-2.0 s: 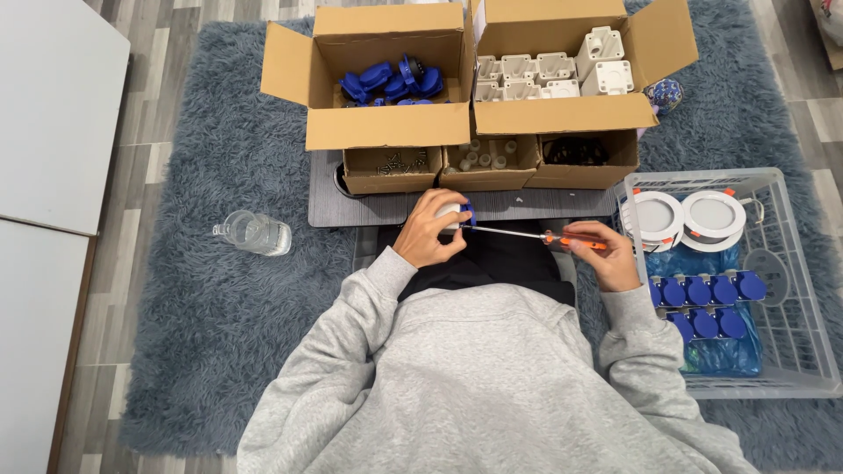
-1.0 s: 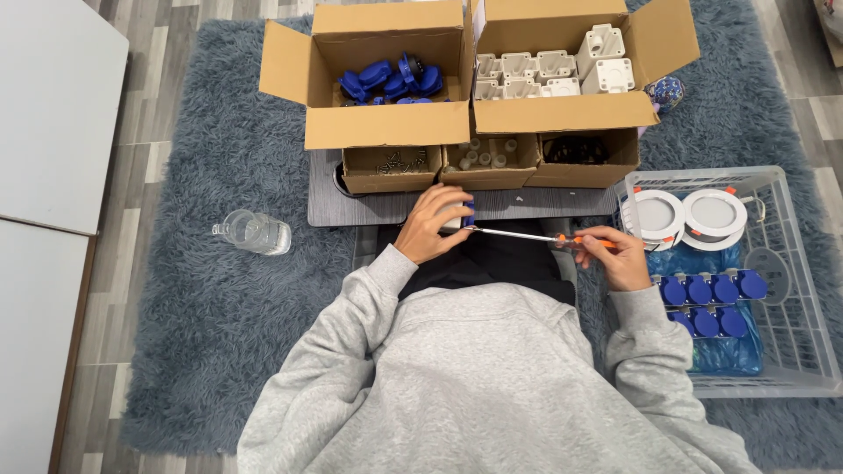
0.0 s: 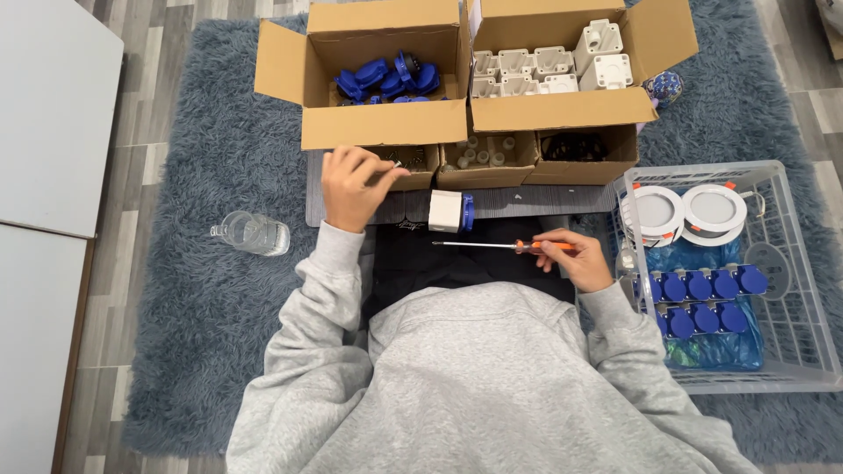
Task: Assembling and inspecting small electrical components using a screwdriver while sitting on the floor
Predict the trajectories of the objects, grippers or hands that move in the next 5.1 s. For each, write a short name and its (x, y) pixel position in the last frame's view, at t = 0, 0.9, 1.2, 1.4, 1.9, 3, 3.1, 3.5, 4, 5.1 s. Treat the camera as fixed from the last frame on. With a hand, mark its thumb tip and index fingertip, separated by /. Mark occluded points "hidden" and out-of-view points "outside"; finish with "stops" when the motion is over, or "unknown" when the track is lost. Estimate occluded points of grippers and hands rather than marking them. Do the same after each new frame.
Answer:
orange-handled screwdriver: (506, 246) (486, 256) (486, 257) (485, 257) (486, 254) (483, 256) (483, 256) (483, 256) (482, 257) (508, 268)
blue flip-lid socket: (468, 212) (469, 207) (469, 213) (457, 207) (454, 223) (447, 231) (436, 226) (428, 222) (425, 215) (416, 246)
white square socket housing: (445, 211) hidden hidden hidden (456, 195) (450, 209) stops
thin black gasket: hidden hidden hidden hidden hidden (523, 213) (586, 200) (617, 151) hidden hidden
left hand: (404, 167)/(391, 167) (453, 233)/(477, 210) (464, 236)/(482, 209) (458, 230)/(473, 203) (463, 240)/(469, 216) (468, 244)/(451, 226) (457, 239)/(437, 221) (446, 232)/(425, 212) (427, 221)/(424, 201) (412, 234)/(424, 233)
right hand: (545, 244)/(538, 238) (508, 268)/(502, 255) (508, 268)/(503, 255) (508, 268)/(502, 255) (508, 259)/(503, 245) (541, 199)/(532, 200) (570, 182)/(564, 181) (623, 143)/(621, 139) (508, 266)/(506, 256) (529, 285)/(526, 272)

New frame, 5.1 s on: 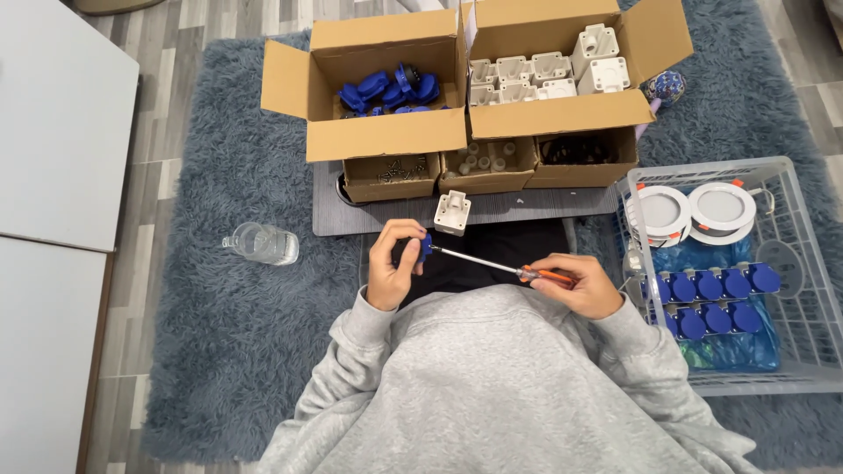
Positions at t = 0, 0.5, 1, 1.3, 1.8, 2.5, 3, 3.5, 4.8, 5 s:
orange-handled screwdriver: (510, 269) (504, 274) (503, 274) (503, 274) (499, 274) (483, 276) stops
blue flip-lid socket: (418, 249) (416, 253) (416, 257) (416, 255) (414, 253) (409, 253) (406, 251) (399, 247) (409, 241) (405, 242)
left hand: (414, 237)/(425, 235) (427, 242)/(430, 241) (429, 242)/(430, 246) (428, 239)/(428, 244) (425, 239)/(425, 244) (419, 232)/(420, 249) (416, 232)/(418, 249) (409, 226)/(409, 241) (424, 219)/(421, 238) (421, 222)/(418, 238)
right hand: (533, 285)/(530, 272) (527, 288)/(525, 275) (526, 286)/(524, 274) (524, 285)/(522, 271) (523, 287)/(521, 274) (505, 293)/(503, 278) (504, 292)/(497, 281) (504, 295)/(497, 283) (509, 286)/(495, 292) (506, 285)/(491, 292)

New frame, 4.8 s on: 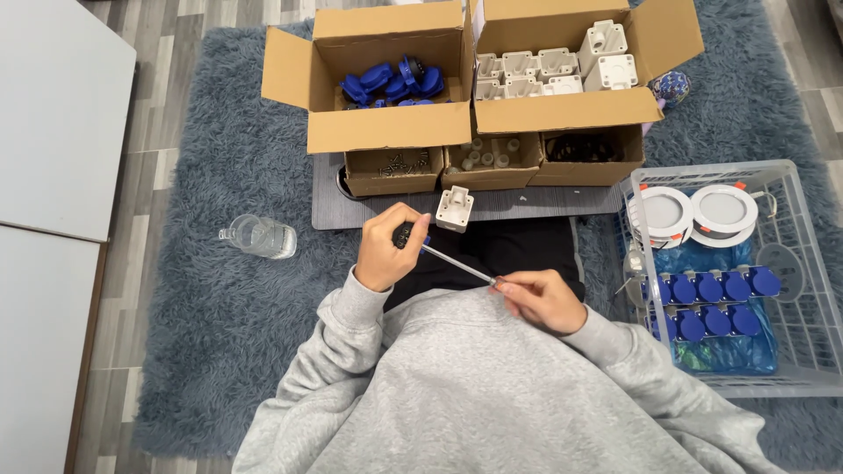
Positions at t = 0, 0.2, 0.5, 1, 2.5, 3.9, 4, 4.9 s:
blue flip-lid socket: (411, 237) (407, 238) (403, 234) (406, 232) (404, 232) (469, 265) (466, 269) (476, 266)
left hand: (426, 215)/(423, 234) (424, 217)/(420, 234) (422, 216)/(417, 230) (427, 217)/(419, 228) (407, 203)/(413, 229) (483, 265)/(481, 245) (474, 249)/(488, 244) (457, 235)/(482, 245)
right hand: (509, 284)/(496, 290) (507, 283)/(492, 290) (507, 282)/(492, 283) (509, 288)/(497, 284) (500, 283)/(488, 284) (482, 280)/(480, 246) (469, 297)/(472, 246) (461, 289)/(471, 240)

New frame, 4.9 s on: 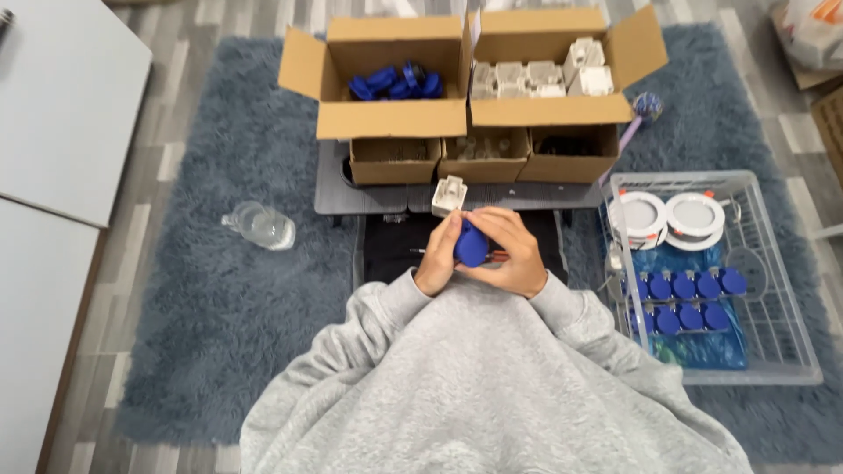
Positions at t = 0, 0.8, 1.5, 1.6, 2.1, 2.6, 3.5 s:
blue flip-lid socket: (470, 244) (466, 257) (464, 264) (464, 265) (468, 264) (467, 250) (472, 233)
left hand: (454, 217)/(476, 228) (451, 226)/(474, 248) (452, 234)/(467, 256) (449, 232)/(465, 251) (454, 237)/(468, 264) (456, 225)/(484, 234) (486, 263)/(475, 210)
right hand: (456, 264)/(467, 216) (485, 256)/(477, 239) (496, 263)/(476, 248) (476, 287)/(468, 245) (507, 250)/(479, 249) (456, 267)/(470, 227) (476, 247)/(481, 221)

